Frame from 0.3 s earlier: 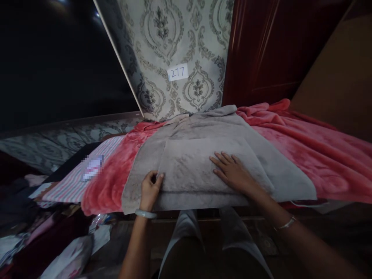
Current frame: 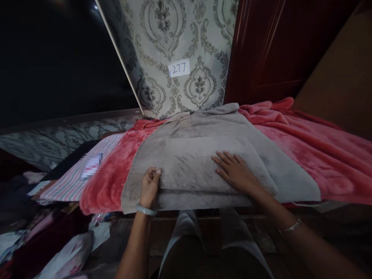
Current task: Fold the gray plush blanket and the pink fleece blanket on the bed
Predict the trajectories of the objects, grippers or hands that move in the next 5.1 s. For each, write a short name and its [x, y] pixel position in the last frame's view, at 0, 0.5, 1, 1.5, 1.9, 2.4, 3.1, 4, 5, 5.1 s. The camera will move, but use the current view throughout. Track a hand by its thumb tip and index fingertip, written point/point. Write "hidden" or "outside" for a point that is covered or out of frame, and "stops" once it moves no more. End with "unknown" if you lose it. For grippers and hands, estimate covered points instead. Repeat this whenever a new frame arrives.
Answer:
left hand: [163, 169]/[159, 173] [165, 172]/[160, 175] [165, 168]/[164, 159] [182, 172]/[176, 159] [178, 173]/[176, 160] [175, 171]/[172, 159] [170, 179]/[169, 170] [169, 175]/[170, 172] [168, 160]/[165, 153] [166, 158]/[163, 153]
right hand: [216, 169]/[210, 158] [216, 169]/[211, 158] [215, 169]/[211, 158] [209, 169]/[202, 158] [216, 161]/[211, 151] [204, 162]/[196, 152] [203, 153]/[199, 145] [220, 158]/[217, 146] [250, 155]/[251, 144] [249, 155]/[251, 144]

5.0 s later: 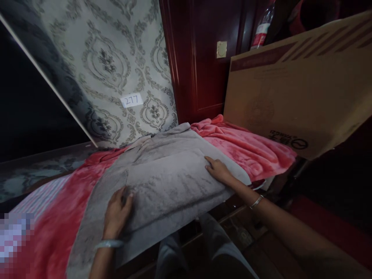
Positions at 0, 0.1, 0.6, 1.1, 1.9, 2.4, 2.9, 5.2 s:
left hand: [134, 195]/[130, 187] [131, 193]/[128, 188] [134, 180]/[130, 189] [128, 182]/[129, 186] [128, 179]/[131, 182] [129, 179]/[131, 182] [127, 180]/[130, 184] [123, 220]/[122, 225]
right hand: [206, 166]/[205, 157] [205, 166]/[205, 157] [203, 160]/[203, 158] [204, 160]/[205, 162] [199, 151]/[200, 153] unknown

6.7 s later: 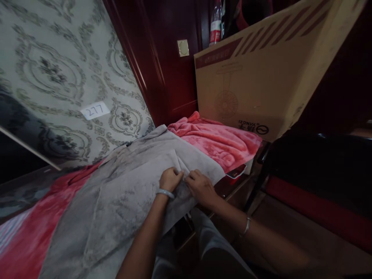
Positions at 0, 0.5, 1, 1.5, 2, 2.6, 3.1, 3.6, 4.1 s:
folded gray plush blanket: [139, 198] [140, 197] [140, 197] [143, 197] [145, 193] [145, 195] [139, 200] stops
left hand: [181, 170]/[177, 177] [175, 171]/[174, 178] [174, 170]/[174, 178] [178, 175]/[180, 170] [134, 225]/[139, 221] [86, 262]/[90, 253] [182, 183]/[192, 175] [184, 190]/[189, 187] [182, 190]/[189, 186]
right hand: [187, 182]/[186, 185] [194, 173]/[191, 174] [188, 174]/[187, 175] [194, 179]/[192, 180] [194, 183]/[194, 184] [196, 184]/[194, 186] [194, 184]/[194, 186] [199, 182]/[192, 183] [193, 177]/[190, 181]

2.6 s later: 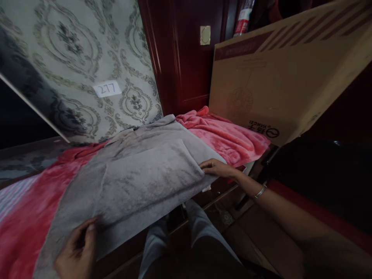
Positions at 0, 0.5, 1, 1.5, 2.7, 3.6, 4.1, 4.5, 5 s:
folded gray plush blanket: [151, 175] [144, 179] [145, 179] [145, 179] [143, 179] [144, 178] [157, 178] stops
left hand: [94, 224]/[96, 219] [188, 169]/[198, 163] [188, 176]/[193, 175] [186, 176]/[194, 174] [196, 175]/[201, 173] [191, 167]/[200, 157] [77, 245]/[82, 243] [99, 231]/[103, 228] [91, 232]/[95, 229]

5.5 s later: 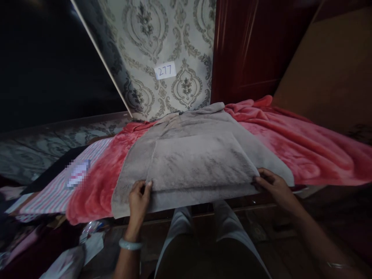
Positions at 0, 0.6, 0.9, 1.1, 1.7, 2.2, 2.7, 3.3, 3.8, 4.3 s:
left hand: [150, 183]/[149, 188] [152, 172]/[151, 181] [150, 170]/[150, 179] [156, 157]/[153, 166] [156, 149]/[154, 157] [154, 147]/[154, 152] [158, 140]/[157, 144] [157, 139]/[155, 142] [171, 143]/[167, 139] [161, 154]/[156, 147]
right hand: [253, 176]/[254, 177] [250, 167]/[252, 174] [247, 166]/[251, 173] [243, 153]/[252, 162] [234, 144]/[240, 152] [229, 138]/[228, 142] [227, 132]/[227, 137] [228, 134]/[228, 135] [229, 135]/[228, 131] [236, 152]/[237, 143]

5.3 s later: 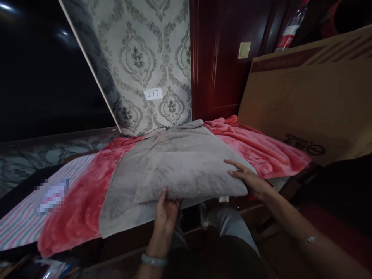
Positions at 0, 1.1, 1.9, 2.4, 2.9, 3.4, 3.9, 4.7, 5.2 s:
folded gray plush blanket: [191, 177] [185, 182] [187, 179] [292, 183] outside outside outside outside outside
left hand: [168, 188]/[166, 180] [170, 190]/[168, 184] [161, 164]/[164, 162] [251, 137]/[250, 134] outside outside outside [256, 156]/[259, 148] [174, 172]/[174, 161]
right hand: [226, 172]/[222, 162] [182, 158]/[186, 156] [215, 162]/[210, 165] outside unknown

